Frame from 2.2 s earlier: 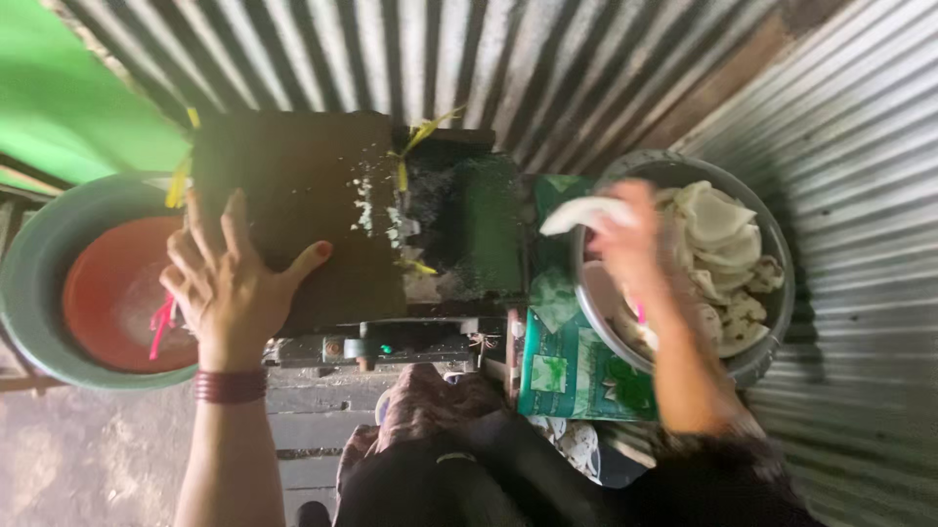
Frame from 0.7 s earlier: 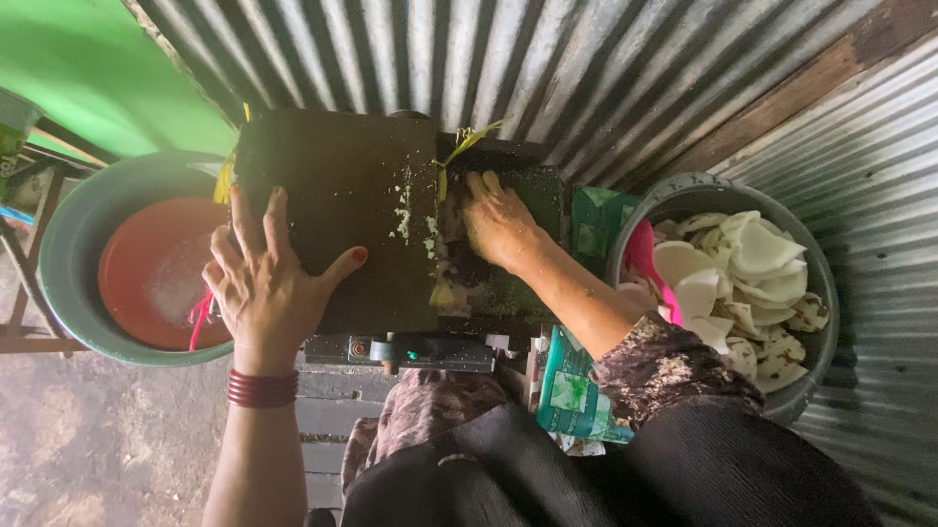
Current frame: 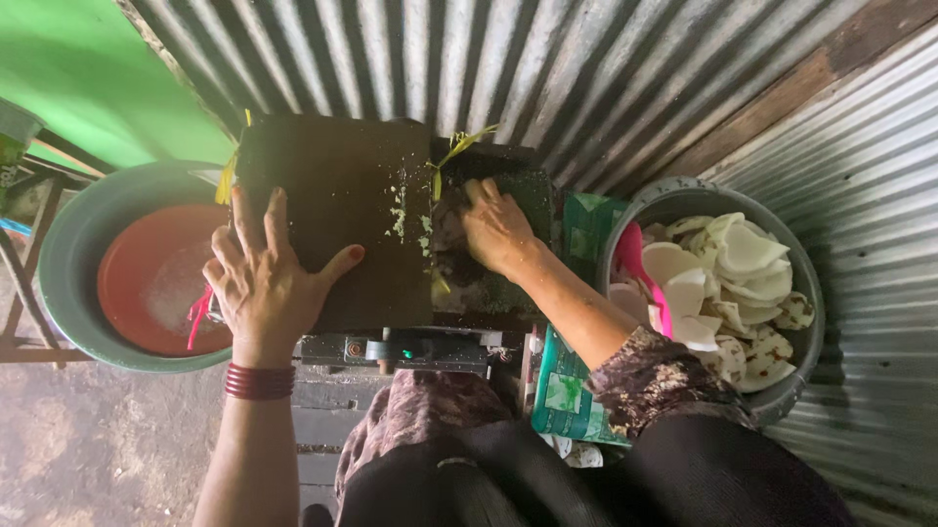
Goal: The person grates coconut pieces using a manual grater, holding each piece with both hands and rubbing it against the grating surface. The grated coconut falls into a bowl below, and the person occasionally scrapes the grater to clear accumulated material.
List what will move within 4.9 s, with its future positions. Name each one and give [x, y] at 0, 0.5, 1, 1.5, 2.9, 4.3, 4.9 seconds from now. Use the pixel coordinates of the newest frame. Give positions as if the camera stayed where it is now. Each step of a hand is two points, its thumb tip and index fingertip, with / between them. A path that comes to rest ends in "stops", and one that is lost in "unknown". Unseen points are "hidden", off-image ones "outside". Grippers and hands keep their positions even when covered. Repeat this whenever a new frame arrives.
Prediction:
right hand: [478, 231]/[475, 228] [472, 240]/[474, 232] [480, 236]/[478, 236] [476, 247]/[467, 227] [463, 257]/[461, 254] [480, 263]/[449, 254] [474, 284]/[473, 277]

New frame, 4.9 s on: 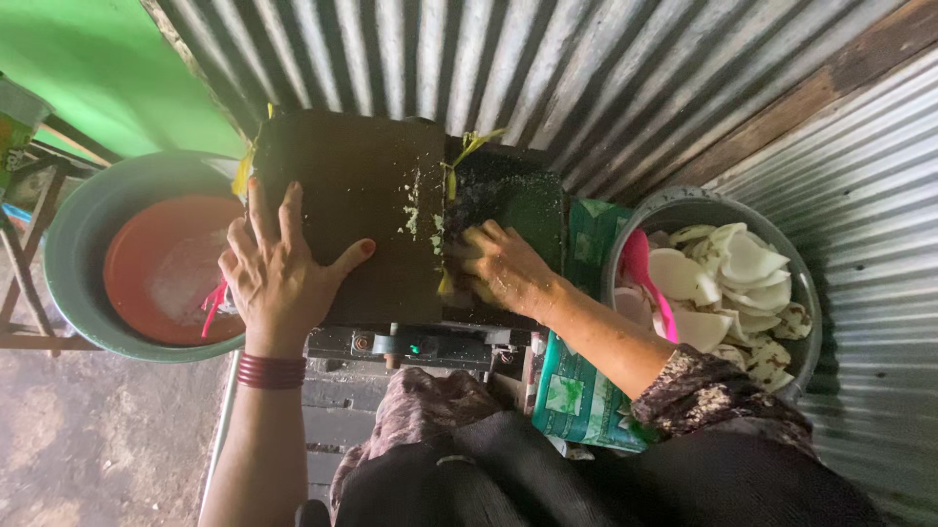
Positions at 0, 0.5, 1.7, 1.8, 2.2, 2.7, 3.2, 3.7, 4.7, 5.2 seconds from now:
right hand: [481, 283]/[480, 276] [478, 280]/[467, 260] [478, 275]/[479, 267] [477, 274]/[482, 268] [453, 281]/[476, 269] [470, 270]/[475, 255] [463, 277]/[482, 244] [467, 287]/[479, 264] [474, 267]/[477, 268] [474, 262]/[471, 264]

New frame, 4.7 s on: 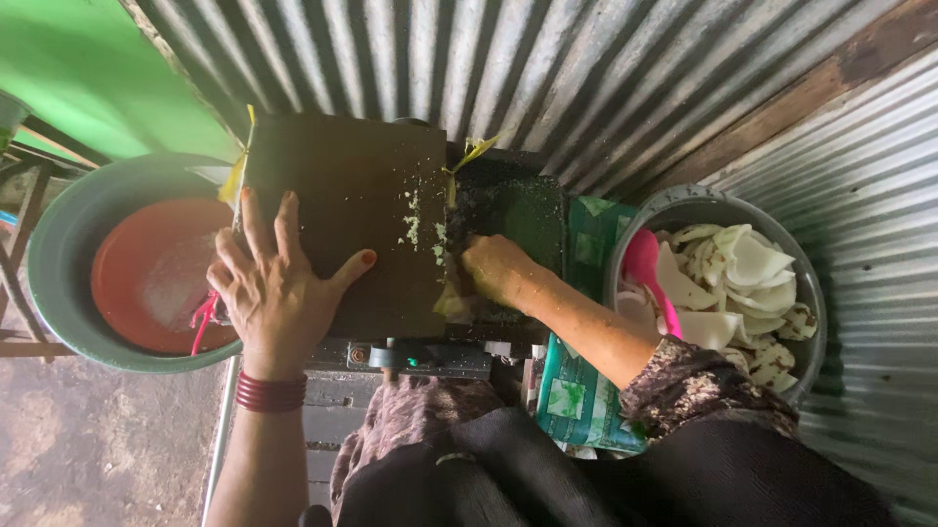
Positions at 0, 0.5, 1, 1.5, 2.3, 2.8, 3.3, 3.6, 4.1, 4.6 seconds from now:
white coconut piece: [756, 261] [756, 261] [756, 261] [756, 261] [777, 268] [708, 262] [462, 225] [459, 224] [483, 239] [459, 258]
right hand: [472, 274]/[474, 274] [472, 269]/[469, 270] [471, 266]/[467, 265] [691, 245]/[719, 216] [726, 275]/[748, 216] [753, 277]/[744, 233] [486, 239]/[477, 211] [486, 235]/[492, 228] [493, 257]/[490, 205] [484, 283]/[467, 239]

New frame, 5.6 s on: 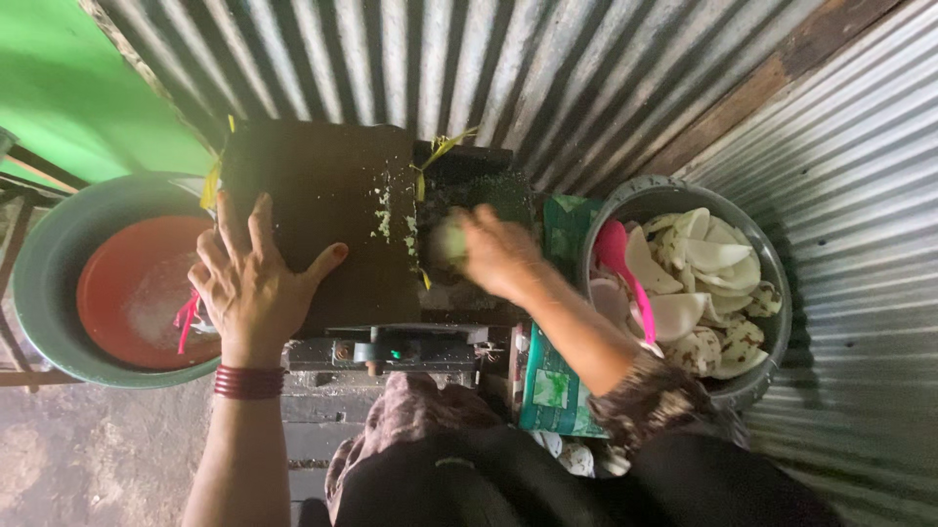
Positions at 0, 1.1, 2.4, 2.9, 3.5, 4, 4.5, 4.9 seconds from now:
white coconut piece: [450, 239] [434, 254] hidden hidden hidden hidden hidden hidden
right hand: [471, 255]/[461, 212] [429, 282]/[450, 234] [437, 269]/[436, 251] [436, 270]/[446, 259] [437, 277]/[446, 265] [451, 278]/[452, 271] [443, 294]/[440, 277] [447, 278]/[444, 270]

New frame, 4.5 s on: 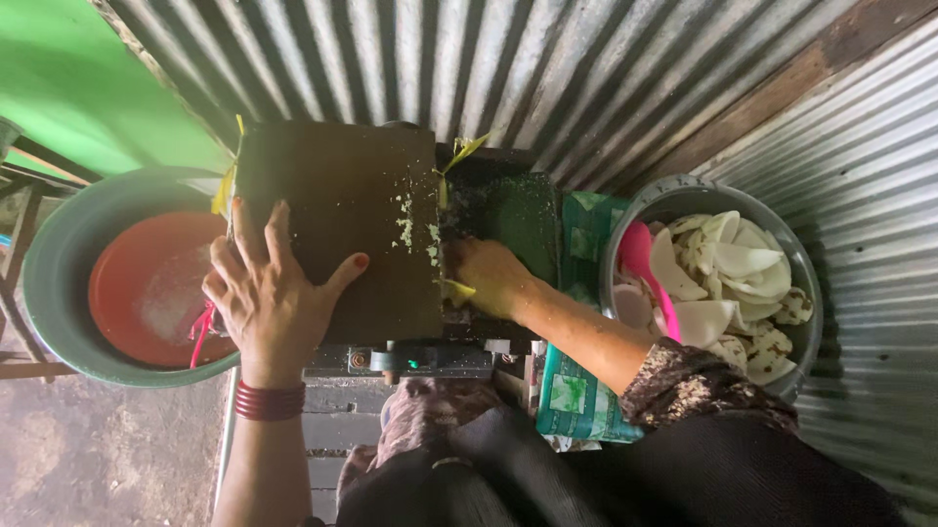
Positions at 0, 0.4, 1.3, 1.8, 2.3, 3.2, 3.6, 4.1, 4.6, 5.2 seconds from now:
round brown-speckled coconut piece: hidden hidden hidden [741, 238] [471, 246] [452, 254] [453, 254] [454, 256] [451, 252] [477, 245]
right hand: [459, 300]/[456, 283] [463, 285]/[459, 275] [615, 218]/[606, 201] [756, 254]/[775, 222] [471, 250]/[484, 208] [447, 278]/[451, 225] [461, 275]/[456, 232] [462, 278]/[465, 242] [463, 278]/[460, 233] [497, 253]/[486, 217]

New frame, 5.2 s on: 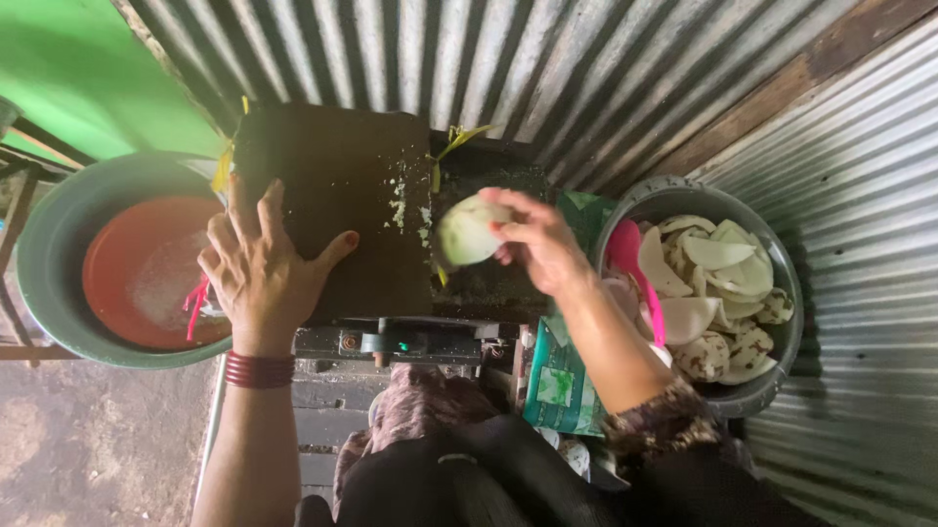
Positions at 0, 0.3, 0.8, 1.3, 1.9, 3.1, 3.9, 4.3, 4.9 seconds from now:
round brown-speckled coconut piece: [472, 230] [461, 241] [457, 246] [455, 244] [461, 246] [450, 250] stops
right hand: [491, 237]/[481, 203] [482, 274]/[466, 226] [475, 269]/[459, 224] [467, 274]/[454, 218] [478, 270]/[468, 218] [449, 275]/[445, 236] [480, 258]/[469, 243] [477, 260]/[462, 238] [470, 259]/[465, 245]

